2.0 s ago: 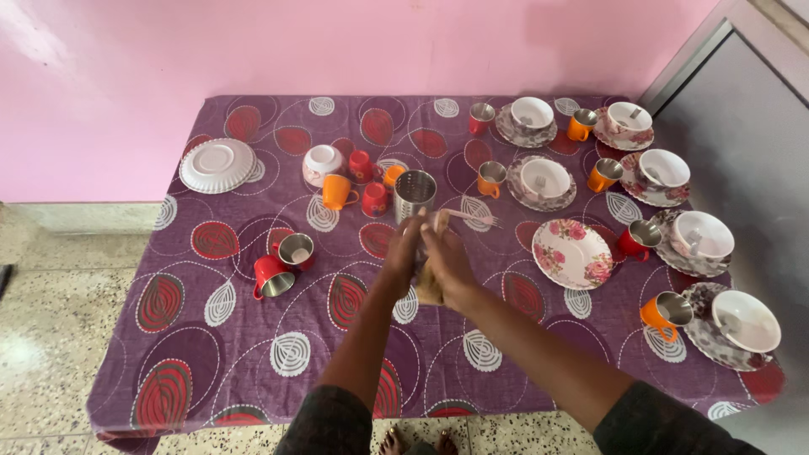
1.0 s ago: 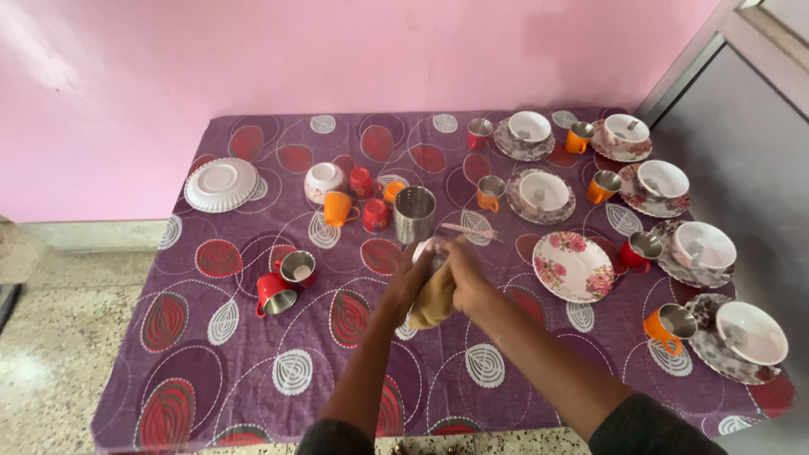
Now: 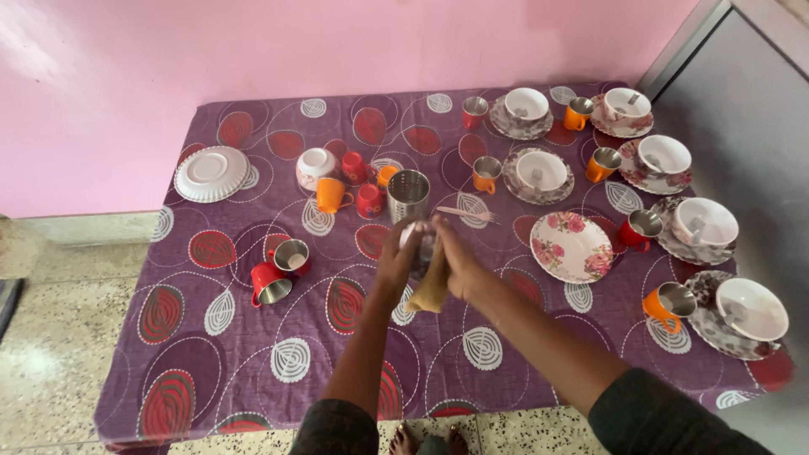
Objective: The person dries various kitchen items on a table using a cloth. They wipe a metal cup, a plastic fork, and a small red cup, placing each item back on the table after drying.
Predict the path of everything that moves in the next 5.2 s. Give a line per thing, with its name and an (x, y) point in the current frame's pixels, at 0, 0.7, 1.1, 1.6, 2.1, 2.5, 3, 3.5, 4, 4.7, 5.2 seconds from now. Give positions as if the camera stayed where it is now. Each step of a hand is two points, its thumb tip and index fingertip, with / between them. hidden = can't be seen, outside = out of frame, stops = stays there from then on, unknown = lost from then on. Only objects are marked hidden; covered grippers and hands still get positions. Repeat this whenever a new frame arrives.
white floral bowl: (418, 246) (421, 247) (429, 247) (427, 247) (417, 252) (423, 253) (409, 254) (418, 246) (420, 242) (423, 237) (435, 231)
tan cloth: (431, 278) (438, 249) (433, 279) (444, 257) (448, 266) (462, 250) (402, 240) (438, 252) (429, 226) (446, 265) (464, 253)
left hand: (416, 230)/(416, 215) (402, 220)/(432, 234) (417, 227)/(429, 226) (408, 221)/(439, 236) (395, 225)/(421, 226) (394, 228)/(415, 231) (391, 240)/(407, 239) (393, 230)/(414, 225) (365, 215)/(423, 215) (374, 211)/(423, 215) (424, 230)/(434, 217)
right hand: (438, 221)/(423, 240) (418, 292)/(413, 248) (443, 235)/(427, 243) (408, 288)/(418, 246) (430, 232)/(431, 226) (464, 217)/(464, 217) (403, 236)/(401, 218) (453, 208)/(442, 225) (403, 253)/(395, 231) (436, 198)/(410, 218) (448, 191)/(435, 202)

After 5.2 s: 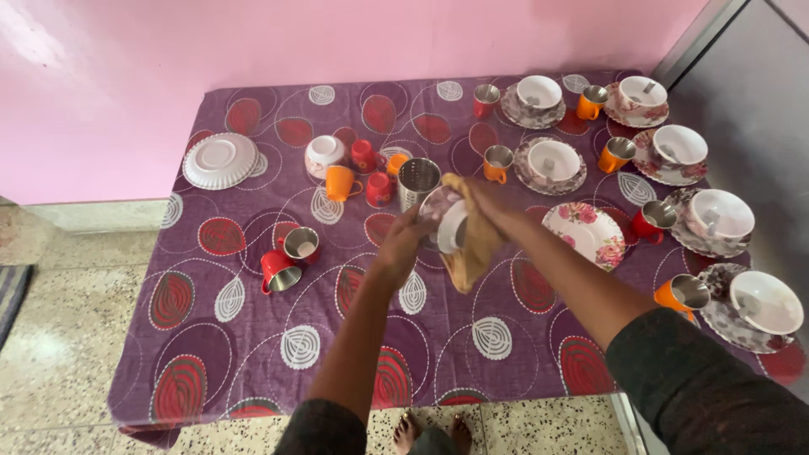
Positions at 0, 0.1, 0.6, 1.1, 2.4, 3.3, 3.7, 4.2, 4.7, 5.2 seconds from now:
white floral bowl: (444, 221) (438, 229) (440, 237) (442, 246) (424, 226) (418, 234) (415, 238) (414, 235) (414, 232) (429, 231)
tan cloth: (471, 244) (465, 237) (433, 234) (460, 274) (443, 250) (424, 255) (425, 245) (422, 252) (425, 244) (419, 254)
left hand: (432, 220)/(442, 207) (431, 207)/(439, 206) (385, 200)/(412, 208) (437, 246)/(443, 235) (396, 204)/(410, 209) (408, 226)/(423, 221) (396, 206)/(425, 224) (406, 214)/(428, 218) (388, 210)/(423, 225) (399, 213)/(429, 222)
right hand: (457, 180)/(443, 192) (439, 185)/(433, 185) (421, 215)/(424, 190) (466, 209)/(443, 228) (460, 201)/(445, 217) (422, 223)/(423, 228) (415, 278)/(408, 240) (422, 221)/(421, 227) (417, 266)/(413, 233) (414, 237)/(418, 235)

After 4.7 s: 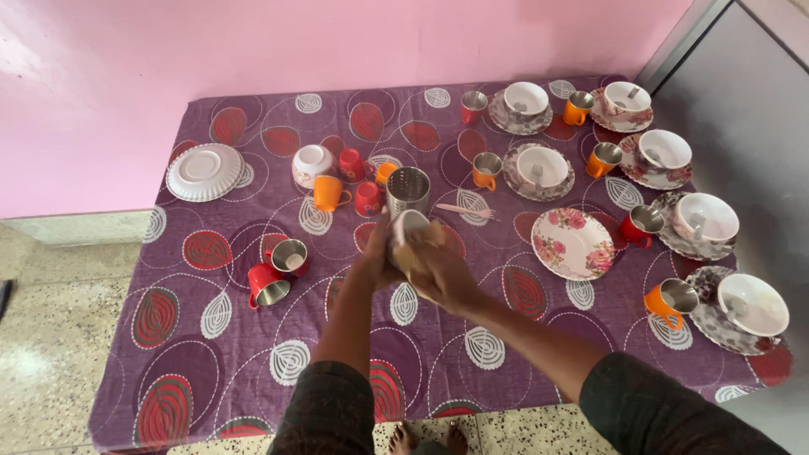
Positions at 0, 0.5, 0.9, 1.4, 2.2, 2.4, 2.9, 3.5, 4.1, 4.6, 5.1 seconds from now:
white floral bowl: (408, 238) (424, 236) (418, 239) (417, 241) (416, 243) (423, 239) (410, 244) (415, 237) (418, 238) (408, 248) (412, 259)
tan cloth: (418, 250) (413, 260) (430, 247) (418, 262) (415, 272) (408, 262) (421, 272) (421, 252) (418, 265) (429, 254) (441, 269)
left hand: (381, 216)/(417, 230) (393, 219)/(423, 227) (393, 216)/(418, 240) (402, 221)/(420, 232) (407, 230)/(421, 232) (394, 223)/(420, 236) (393, 216)/(418, 231) (386, 220)/(420, 234) (406, 226)/(424, 232) (385, 227)/(417, 251) (389, 238)/(418, 238)
right hand: (411, 272)/(407, 239) (408, 243)/(411, 241) (418, 285)/(414, 252) (421, 232)/(421, 236) (433, 231)/(428, 239) (404, 251)/(409, 241) (416, 250)/(412, 247) (400, 277)/(404, 242) (434, 226)/(435, 233) (419, 304)/(397, 266) (434, 234)/(438, 230)

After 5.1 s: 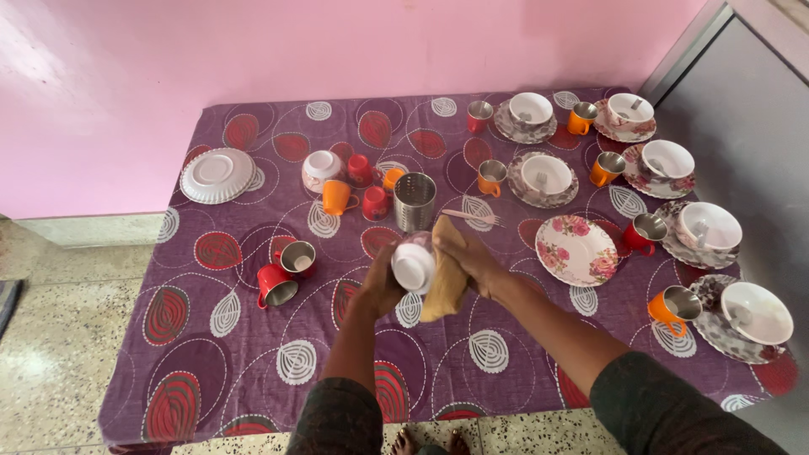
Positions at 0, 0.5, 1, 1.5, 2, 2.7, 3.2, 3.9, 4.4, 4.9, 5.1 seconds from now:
white floral bowl: (415, 263) (406, 259) (414, 260) (416, 254) (419, 247) (401, 244) (416, 249) (413, 252) (416, 249) (413, 247) (420, 243)
tan cloth: (444, 273) (437, 261) (437, 264) (439, 236) (446, 257) (429, 269) (431, 275) (428, 258) (426, 276) (429, 258) (432, 279)
left hand: (393, 242)/(421, 243) (379, 237)/(398, 249) (401, 236)/(416, 240) (377, 214)/(434, 223) (391, 214)/(428, 227) (369, 230)/(399, 219) (423, 237)/(426, 234) (398, 231)/(425, 246) (411, 236)/(419, 231) (391, 227)/(419, 246) (397, 216)/(428, 223)
right hand: (437, 238)/(441, 234) (425, 262)/(431, 232) (432, 234)/(433, 234) (418, 266)/(410, 237) (431, 208)/(431, 214) (434, 225)/(431, 226) (461, 218)/(431, 243) (409, 299)/(402, 259) (441, 233)/(435, 239) (418, 298)/(406, 257) (420, 272)/(418, 260)

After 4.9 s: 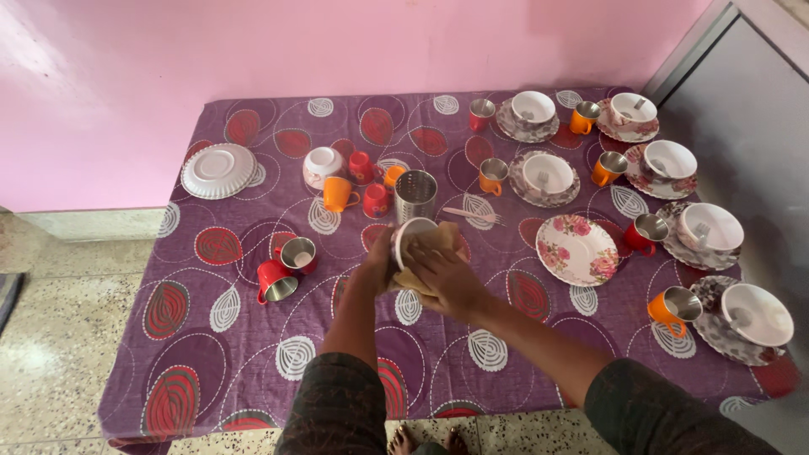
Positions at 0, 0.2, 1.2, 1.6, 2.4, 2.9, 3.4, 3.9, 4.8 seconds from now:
white floral bowl: (413, 245) (420, 241) (416, 245) (417, 242) (413, 248) (405, 272) (414, 253) (416, 250) (420, 243)
tan cloth: (429, 255) (431, 277) (425, 270) (432, 250) (436, 266) (420, 263) (427, 274) (425, 235) (438, 254)
left hand: (391, 225)/(419, 244) (397, 214)/(429, 221) (406, 222)/(418, 222) (397, 217)/(429, 230) (393, 219)/(417, 224) (394, 235)/(403, 247) (392, 233)/(411, 236) (390, 216)/(421, 221) (411, 220)/(428, 225)
right hand: (417, 296)/(405, 255) (420, 269)/(418, 258) (429, 238)/(422, 241) (415, 290)/(405, 251) (449, 225)/(443, 230) (408, 275)/(402, 236) (432, 235)/(443, 226) (408, 261)/(409, 226) (444, 211)/(440, 211)

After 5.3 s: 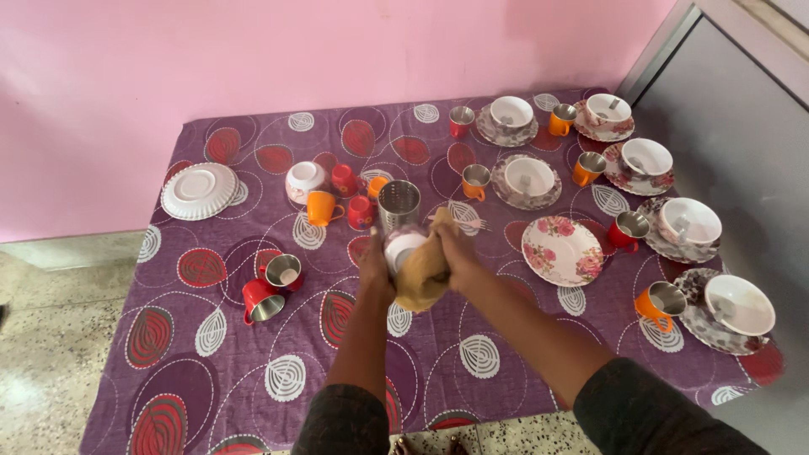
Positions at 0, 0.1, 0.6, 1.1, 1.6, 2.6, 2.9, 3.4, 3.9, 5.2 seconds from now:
white floral bowl: (404, 252) (403, 254) (396, 256) (408, 259) (411, 250) (412, 241) (407, 241) (409, 245) (401, 269) (396, 279)
tan cloth: (425, 269) (422, 270) (417, 275) (422, 278) (411, 268) (410, 268) (423, 250) (410, 274) (430, 261) (443, 260)
left hand: (371, 227)/(399, 230) (371, 229)/(407, 233) (370, 242)/(395, 237) (403, 237)/(421, 249) (393, 233)/(421, 249) (393, 229)/(412, 245) (382, 222)/(408, 246) (389, 230)/(416, 241) (377, 250)/(402, 264) (374, 284)/(364, 267)
right hand: (435, 227)/(438, 227) (433, 228)/(435, 229) (425, 243)/(423, 229) (438, 228)/(435, 241) (399, 252)/(405, 249) (402, 248)/(401, 248) (401, 285)/(395, 253) (396, 264)/(397, 258) (423, 297)/(399, 284) (444, 278)/(418, 251)

